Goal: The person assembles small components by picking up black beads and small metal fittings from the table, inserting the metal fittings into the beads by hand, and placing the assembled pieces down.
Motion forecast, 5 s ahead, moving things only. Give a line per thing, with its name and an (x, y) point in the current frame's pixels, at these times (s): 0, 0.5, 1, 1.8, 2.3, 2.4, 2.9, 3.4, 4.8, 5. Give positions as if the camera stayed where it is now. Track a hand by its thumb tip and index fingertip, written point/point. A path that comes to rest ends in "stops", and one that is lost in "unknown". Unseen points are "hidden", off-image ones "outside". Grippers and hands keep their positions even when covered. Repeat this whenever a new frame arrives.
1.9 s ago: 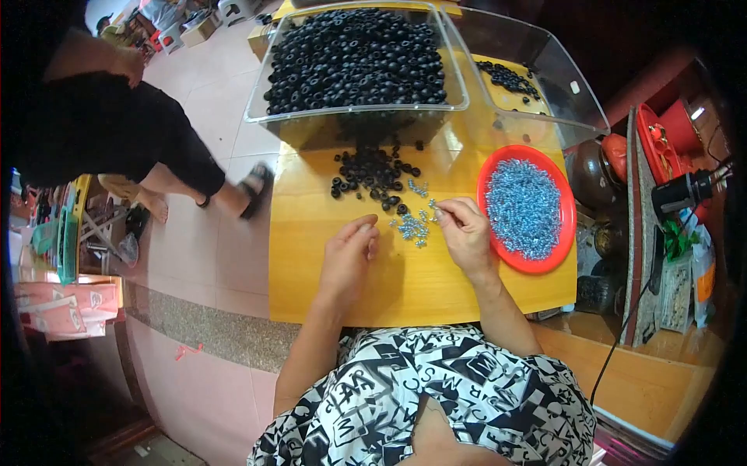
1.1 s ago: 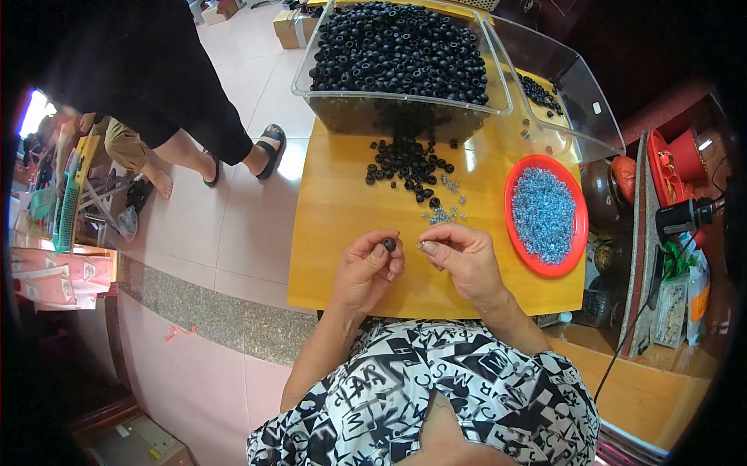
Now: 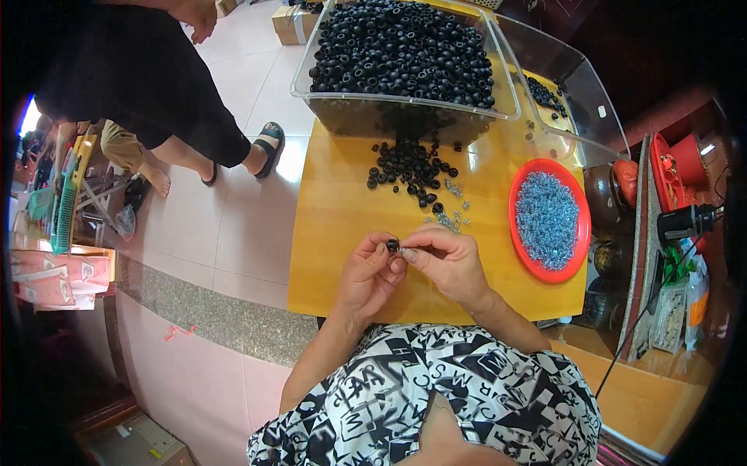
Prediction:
black bead shell: (392, 246) (402, 255) (383, 238) (399, 237) (400, 240) (402, 242) (405, 247) stops
small black plastic insert: hidden hidden hidden (421, 237) (413, 244) (410, 246) (409, 247) hidden hidden hidden
left hand: (379, 246)/(389, 239) (394, 257)/(398, 243) (376, 240)/(384, 227) (391, 241)/(397, 227) (392, 246)/(397, 232) (393, 249)/(397, 232) (402, 257)/(398, 238) (405, 256)/(409, 247) (408, 262)/(412, 254) (403, 257)/(407, 248)
right hand: (408, 257)/(404, 248) (409, 258)/(407, 253) (403, 194)/(406, 191) (427, 240)/(424, 234) (419, 248)/(419, 242) (414, 250)/(414, 245) (413, 250)/(414, 245) (416, 250)/(416, 248) (409, 259)/(413, 255) (415, 252)/(414, 252)

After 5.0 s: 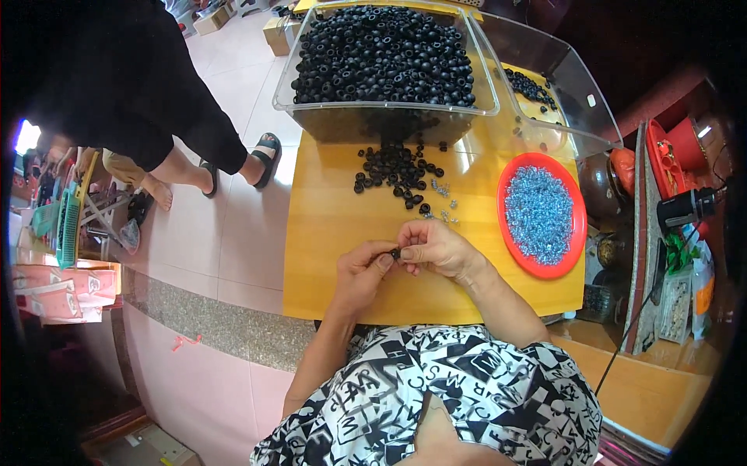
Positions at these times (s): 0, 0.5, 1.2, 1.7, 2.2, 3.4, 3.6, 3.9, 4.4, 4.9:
black bead shell: (409, 205) (409, 205) (409, 205) (409, 205) (409, 205) hidden hidden (402, 212) (389, 227) (401, 221)
left hand: (392, 259)/(396, 250) (390, 254)/(395, 244) (377, 245)/(383, 227) outside outside (403, 209)/(406, 199) (399, 207)/(403, 198) (398, 216)/(398, 211) (387, 234)/(389, 216) (404, 231)/(397, 214)
right hand: (402, 253)/(403, 253) (401, 252)/(389, 251) (409, 238)/(390, 237) (548, 87)/(556, 76) (466, 223)/(463, 211) (457, 222)/(456, 213) (456, 222)/(455, 214) (456, 223)/(455, 213) (432, 220)/(430, 212) (421, 217)/(419, 209)

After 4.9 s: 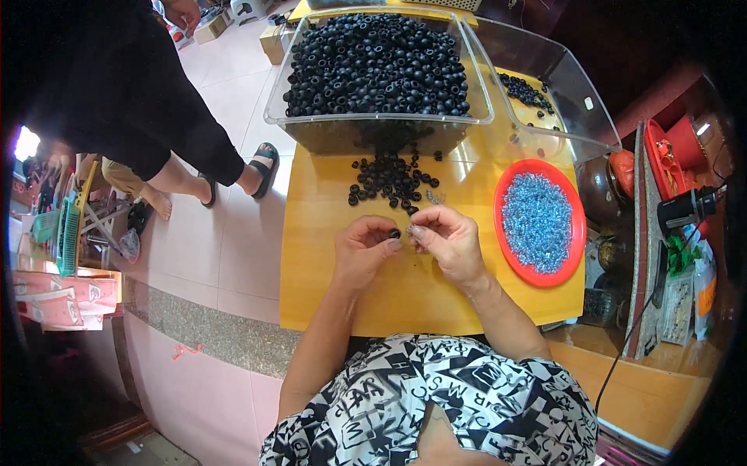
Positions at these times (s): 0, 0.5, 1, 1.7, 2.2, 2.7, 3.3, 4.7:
black bead shell: (394, 234) (398, 240) (371, 241) (377, 231) (389, 234) (391, 241) (394, 243) (359, 228)
small metal spring: (410, 228) (405, 235) (398, 235) (409, 229) (406, 233) (407, 234) (398, 243) hidden
left hand: (398, 244)/(391, 227) (392, 250)/(391, 234) (392, 241)/(395, 228) (379, 236)/(383, 217) (379, 241)/(387, 225) (389, 254)/(387, 231) (395, 256)/(390, 236) (359, 234)/(356, 222)
right hand: (415, 230)/(412, 221) (408, 238)/(406, 231) (404, 235)/(402, 229) (413, 231)/(414, 224) (414, 236)/(415, 229) (412, 239)/(413, 232) (405, 246)/(404, 238) (406, 219)/(396, 214)

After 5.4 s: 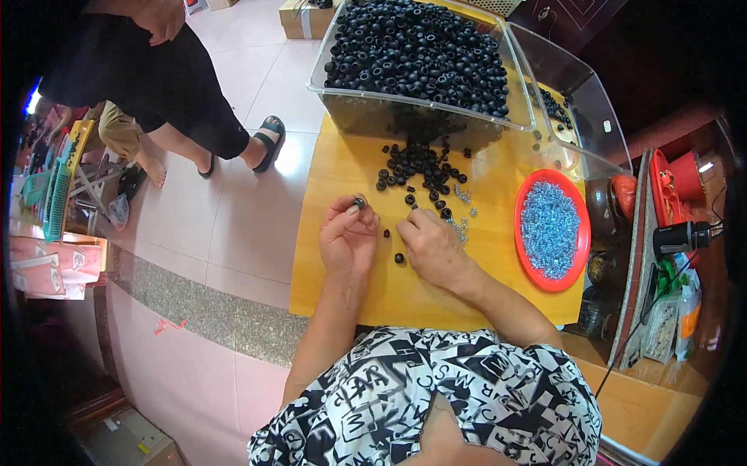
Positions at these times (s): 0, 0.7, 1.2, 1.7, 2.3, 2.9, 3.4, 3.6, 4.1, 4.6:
black bead shell: (358, 203) (356, 202) (386, 213) (407, 226) (414, 231) (418, 233) (420, 239) (422, 240) (422, 233) hidden
small black plastic insert: (386, 233) (386, 233) (415, 234) (431, 228) (430, 231) (426, 233) (425, 239) (426, 240) hidden hidden
left hand: (355, 215)/(351, 201) (352, 214)/(347, 199) (380, 221)/(380, 204) (402, 233)/(405, 217) (409, 237)/(411, 221) (414, 240)/(416, 224) (418, 247)/(422, 235) (419, 246)/(423, 235) (425, 246)/(427, 228) (384, 216)/(381, 200)
right hand: (410, 238)/(407, 232) (401, 231)/(398, 226) (416, 241)/(407, 229) (435, 232)/(427, 223) (433, 232)/(430, 226) (429, 236)/(428, 231) (429, 240)/(431, 237) (428, 240)/(429, 234) (427, 238)/(427, 237) (569, 137)/(576, 133)

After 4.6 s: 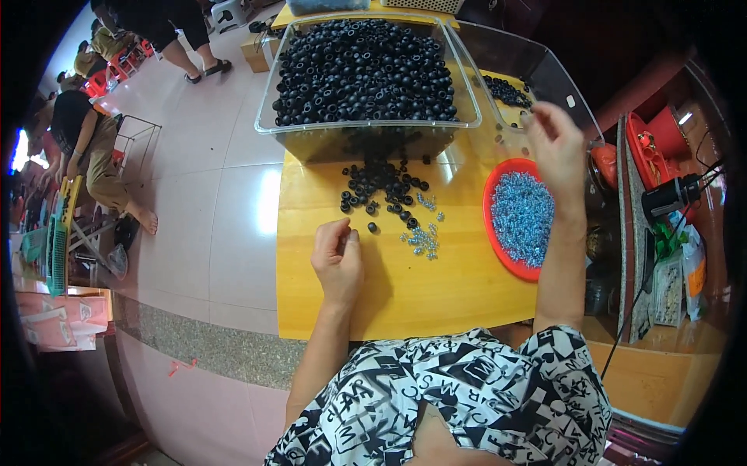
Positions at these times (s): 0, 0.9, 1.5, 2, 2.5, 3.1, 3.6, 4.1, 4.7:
black bead shell: (372, 227) (370, 234) (364, 232) (375, 239) (378, 240) (359, 229) (370, 236) (381, 242) (388, 248)
small metal spring: hidden hidden (421, 223) (380, 241) hidden hidden hidden hidden hidden
left hand: (352, 235)/(347, 220) (368, 241)/(368, 230) (359, 237)/(364, 222) (368, 241)/(374, 230) (373, 241)/(381, 233) (353, 230)/(359, 224) (360, 234)/(367, 226) (374, 244)/(378, 233) (388, 251)/(389, 242)
right hand: (521, 122)/(529, 115) (443, 227)/(434, 223) (425, 226)/(426, 219) (387, 244)/(386, 238) (393, 234)/(395, 227) (383, 209)/(379, 205) (398, 238)/(391, 229) (395, 242)/(395, 237) (395, 249)/(396, 247)

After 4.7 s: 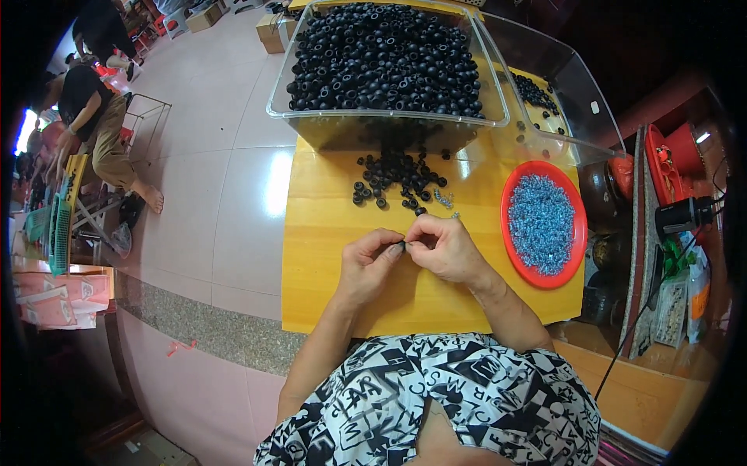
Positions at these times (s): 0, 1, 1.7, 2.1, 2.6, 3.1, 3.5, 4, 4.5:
left hand: (401, 247)/(403, 238) (398, 243)/(401, 236) (399, 244)/(399, 232) (399, 247)/(399, 237) (405, 258)/(404, 246) (401, 250)/(398, 240) (399, 252)/(400, 240) (391, 254)/(397, 235) (386, 252)/(393, 240)
right hand: (409, 247)/(410, 244) (402, 246)/(407, 242) (407, 243)/(407, 239) (409, 244)/(410, 239) (411, 257)/(410, 248) (409, 244)/(413, 245) (407, 248)/(398, 248) (394, 262)/(391, 247) (388, 266)/(388, 251)

